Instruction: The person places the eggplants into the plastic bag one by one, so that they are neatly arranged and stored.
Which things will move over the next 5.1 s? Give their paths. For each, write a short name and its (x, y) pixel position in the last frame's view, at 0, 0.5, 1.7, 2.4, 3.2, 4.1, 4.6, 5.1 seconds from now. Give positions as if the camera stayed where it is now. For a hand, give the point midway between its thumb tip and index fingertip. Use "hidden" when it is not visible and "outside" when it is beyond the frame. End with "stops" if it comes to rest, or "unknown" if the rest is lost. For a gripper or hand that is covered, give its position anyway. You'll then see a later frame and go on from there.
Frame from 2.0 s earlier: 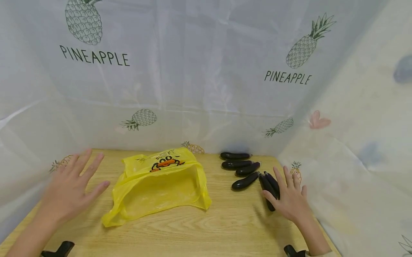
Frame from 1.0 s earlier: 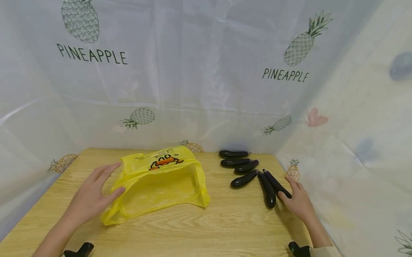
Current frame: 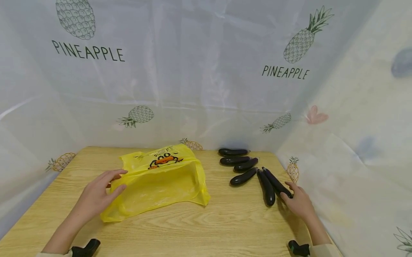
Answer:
yellow plastic bag: (159, 182) (160, 181) (160, 180) (163, 179) (165, 175) (166, 174) stops
dark purple eggplant: (277, 183) (277, 183) (273, 180) (266, 171) (228, 169) (204, 175) (194, 172) (193, 171)
left hand: (125, 182) (124, 179) (124, 177) (127, 172) (131, 167) (133, 163) (135, 163) (137, 163)
right hand: (287, 190) (285, 192) (284, 190) (275, 181) (239, 179) (213, 184) (200, 180) (198, 178)

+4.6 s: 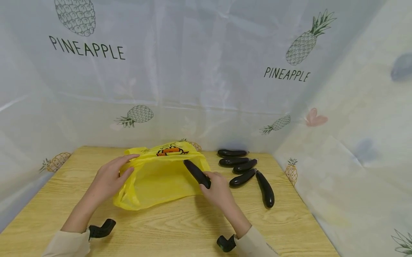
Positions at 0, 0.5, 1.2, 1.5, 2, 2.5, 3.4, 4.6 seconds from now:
right hand: (201, 181) (198, 179) (196, 179) (193, 176) (194, 174) (196, 172) (196, 173) (246, 176)

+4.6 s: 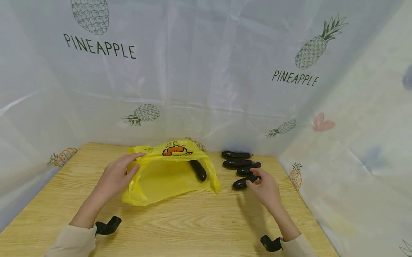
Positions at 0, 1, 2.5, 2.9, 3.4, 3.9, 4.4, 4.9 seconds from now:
dark purple eggplant: hidden (269, 191) (269, 186) (253, 179) (236, 177) (225, 178) (215, 179) (208, 179)
right hand: (251, 178) (275, 197) (274, 193) (259, 187) (242, 184) (231, 185) (221, 186) (212, 186)

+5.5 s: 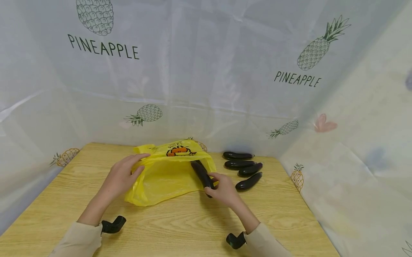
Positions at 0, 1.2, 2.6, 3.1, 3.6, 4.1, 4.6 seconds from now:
dark purple eggplant: (203, 177) (197, 174) (196, 170) stops
right hand: (206, 183) (200, 183) (198, 176) (199, 176) (200, 176) (200, 178) (214, 175)

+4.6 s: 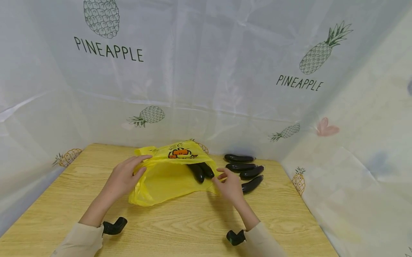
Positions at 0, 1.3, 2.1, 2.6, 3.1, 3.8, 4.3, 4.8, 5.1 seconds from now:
dark purple eggplant: (251, 185) (253, 187) (260, 186) (262, 188) (262, 189) (260, 185) (246, 181) (232, 181) (226, 183)
right hand: (216, 177) (247, 192) (261, 196) (261, 196) (267, 197) (265, 195) (253, 191) (239, 191) (231, 192)

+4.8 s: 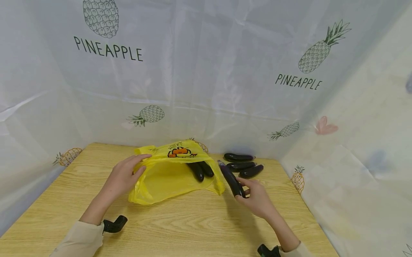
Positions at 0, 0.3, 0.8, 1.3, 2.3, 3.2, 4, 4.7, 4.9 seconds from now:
dark purple eggplant: (232, 180) (225, 182) (216, 181) (210, 179) (203, 176) (195, 175) (191, 175) stops
right hand: (238, 190) (231, 191) (221, 190) (213, 187) (205, 183) (197, 182) (195, 182) stops

